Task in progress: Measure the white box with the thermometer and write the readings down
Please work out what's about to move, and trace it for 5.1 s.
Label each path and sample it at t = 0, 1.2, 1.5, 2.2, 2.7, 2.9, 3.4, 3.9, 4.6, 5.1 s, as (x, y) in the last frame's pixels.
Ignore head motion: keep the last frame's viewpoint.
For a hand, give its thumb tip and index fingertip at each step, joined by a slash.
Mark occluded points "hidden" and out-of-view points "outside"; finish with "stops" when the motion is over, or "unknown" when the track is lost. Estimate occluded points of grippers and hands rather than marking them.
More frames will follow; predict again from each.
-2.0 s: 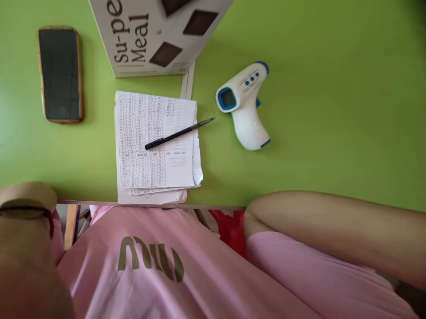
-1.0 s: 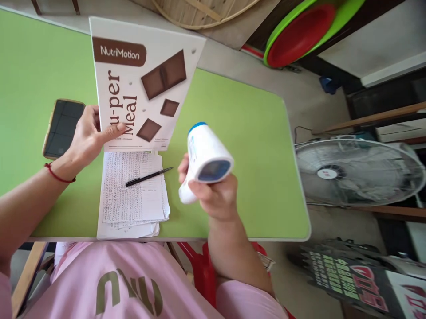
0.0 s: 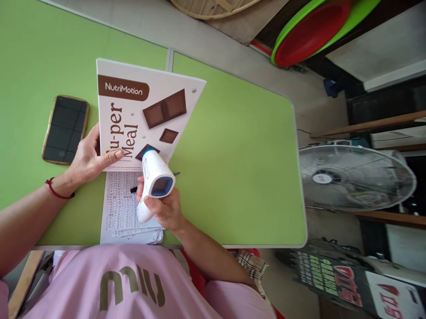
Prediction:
white NutriMotion box: (144, 113) (145, 107) (152, 101) (156, 95) stops
white and blue infrared thermometer: (154, 182) (170, 175) (193, 161) (200, 167) stops
black pen: (135, 189) (135, 189) (135, 189) (153, 182) (193, 186) (185, 187) (181, 184) (181, 185) (183, 185) (185, 185)
left hand: (129, 152)/(123, 132) (129, 153)/(117, 129) (126, 140)/(117, 122) (123, 161)/(118, 161) (135, 179)/(135, 173) (137, 200)/(145, 188) stops
right hand: (140, 200)/(143, 197) (153, 196)/(157, 189) (184, 173)/(193, 159) (170, 178)/(161, 178) (163, 178)/(164, 175) (157, 176)/(160, 176) (156, 173)/(157, 176) (156, 174)/(157, 177) (157, 173)/(159, 177) (159, 172)/(160, 176)

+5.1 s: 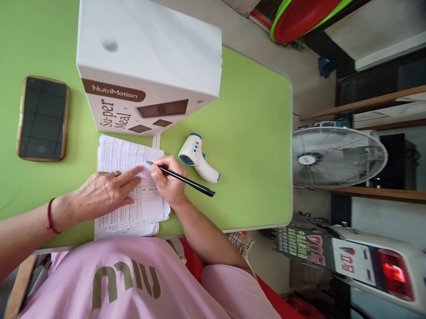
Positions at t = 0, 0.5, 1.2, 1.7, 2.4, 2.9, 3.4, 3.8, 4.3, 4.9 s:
white NutriMotion box: (148, 73) (148, 73) (148, 73) (148, 73) (148, 73) (148, 73) (144, 78) (137, 70) (146, 101) (146, 105)
white and blue infrared thermometer: (196, 157) (196, 157) (196, 157) (196, 157) (196, 157) (196, 157) (190, 152) (190, 159) (155, 188) (150, 197)
black pen: (181, 178) (181, 179) (184, 178) (182, 178) (189, 190) (128, 201) (125, 212) stops
left hand: (128, 194)/(136, 180) (128, 194)/(137, 180) (128, 193)/(136, 180) (128, 193)/(135, 180) (127, 192)/(134, 179) (93, 129)/(65, 105) (114, 132)/(98, 87) (114, 126)/(96, 93) (123, 144)/(114, 130) (123, 148)/(118, 127)
right hand: (154, 165)/(154, 169) (154, 165)/(155, 169) (156, 165)/(157, 169) (155, 164)/(156, 168) (165, 165)/(164, 163) (148, 180)/(140, 182) (191, 168)/(197, 158) (173, 173)/(178, 155) (147, 191)/(147, 182) (142, 193)/(143, 184)

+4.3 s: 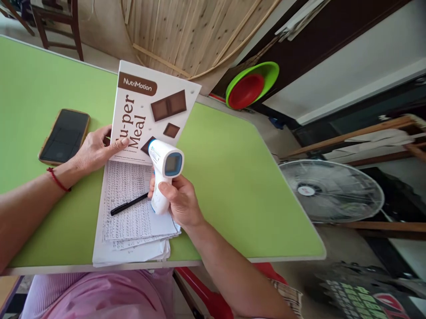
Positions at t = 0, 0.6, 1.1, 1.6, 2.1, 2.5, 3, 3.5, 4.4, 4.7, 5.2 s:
white NutriMotion box: (152, 113) (153, 114) (154, 113) (145, 104) (145, 104) (148, 105) stops
white and blue infrared thermometer: (164, 172) (160, 173) (159, 177) (178, 172) (182, 164) (186, 167) stops
black pen: (132, 203) (132, 203) (132, 203) (132, 203) (132, 203) (137, 201) (217, 173) (182, 178) (179, 171) (173, 172) (170, 173)
stack of handwritten paper sheets: (134, 213) (134, 213) (134, 213) (134, 213) (134, 213) (134, 213) (137, 204) (130, 202) (130, 204) stops
left hand: (134, 140)/(126, 140) (135, 144)/(129, 137) (133, 151)/(126, 143) (129, 145)/(119, 126) (125, 144)/(111, 118) (124, 135)/(99, 121) (163, 257)/(169, 216) (142, 257)/(162, 212) (142, 210)/(150, 201) (140, 212)/(137, 188) (142, 213)/(139, 185)
right hand: (156, 183)/(155, 184) (151, 185)/(151, 186) (147, 190)/(151, 183) (164, 185)/(169, 177) (180, 175)/(184, 174) (159, 186)/(153, 184) (182, 168)/(185, 167) (154, 171)/(152, 168) (154, 171)/(155, 169) (150, 171)/(152, 174) (148, 171)/(150, 176)

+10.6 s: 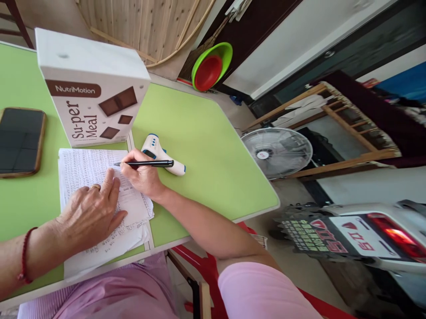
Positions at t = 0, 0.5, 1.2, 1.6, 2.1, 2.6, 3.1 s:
right hand: (120, 163)/(125, 168) (119, 164)/(124, 167) (119, 165)/(124, 168) (119, 165)/(123, 167) (118, 165)/(123, 166) (118, 166)/(123, 166) (122, 160)/(119, 158)

